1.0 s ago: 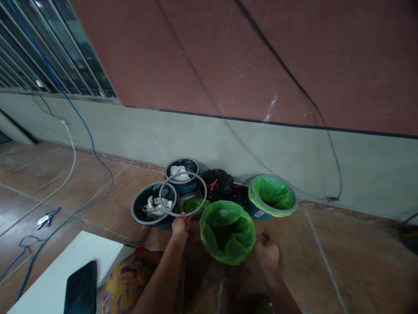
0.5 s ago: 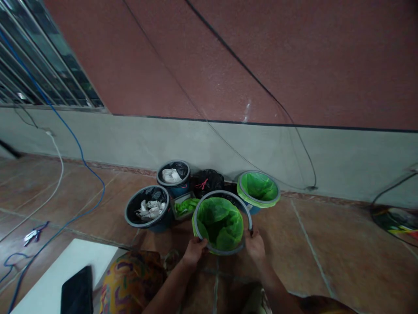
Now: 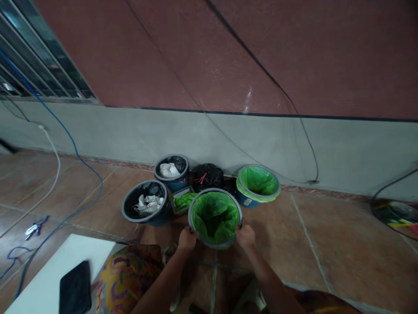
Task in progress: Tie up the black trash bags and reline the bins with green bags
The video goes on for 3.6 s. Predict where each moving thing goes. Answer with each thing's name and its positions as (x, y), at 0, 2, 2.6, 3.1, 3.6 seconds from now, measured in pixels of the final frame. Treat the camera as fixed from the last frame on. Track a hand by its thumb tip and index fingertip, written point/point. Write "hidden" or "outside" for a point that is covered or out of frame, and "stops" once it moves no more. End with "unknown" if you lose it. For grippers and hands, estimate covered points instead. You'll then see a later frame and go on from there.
left hand: (196, 233)/(196, 233) (195, 226)/(192, 225) (201, 215)/(199, 201) (207, 208)/(205, 194) (207, 207)/(208, 194)
right hand: (239, 226)/(241, 221) (239, 221)/(240, 221) (233, 214)/(234, 203) (226, 204)/(224, 195) (224, 203)/(221, 195)

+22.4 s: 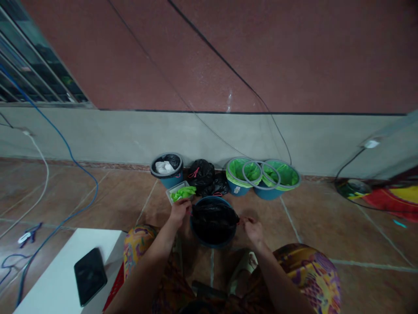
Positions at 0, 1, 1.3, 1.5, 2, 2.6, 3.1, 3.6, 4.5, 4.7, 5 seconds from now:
left hand: (192, 201)/(193, 201) (191, 202)/(193, 200) (206, 205)/(211, 204) (203, 206)/(208, 205) (195, 204)/(197, 202) (209, 213)/(213, 212) (211, 207)/(211, 213) (215, 215)/(217, 217) (215, 216)/(213, 220) (216, 213)/(220, 213) (215, 211)/(219, 209)
right hand: (243, 215)/(240, 220) (233, 205)/(231, 203) (209, 213)/(207, 205) (205, 215)/(202, 215) (214, 216)/(212, 211) (210, 201)/(209, 208) (212, 201)/(206, 199) (206, 190)/(202, 189) (213, 205)/(213, 212) (215, 206)/(214, 209) (215, 211)/(214, 207)

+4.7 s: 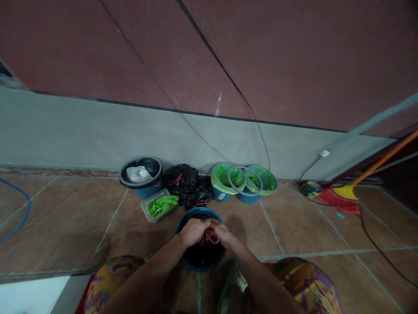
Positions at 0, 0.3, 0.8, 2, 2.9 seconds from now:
black trash bag with red drawstring: (202, 249) (202, 249) (202, 246) (200, 240) (202, 245)
left hand: (208, 231)/(211, 231) (205, 228)/(210, 226) (202, 222)/(198, 229) (178, 213)/(179, 212) (211, 230)/(211, 234)
right hand: (206, 223)/(204, 227) (206, 230)/(204, 225) (210, 224)/(207, 224) (222, 232)/(218, 233) (209, 219)/(207, 225)

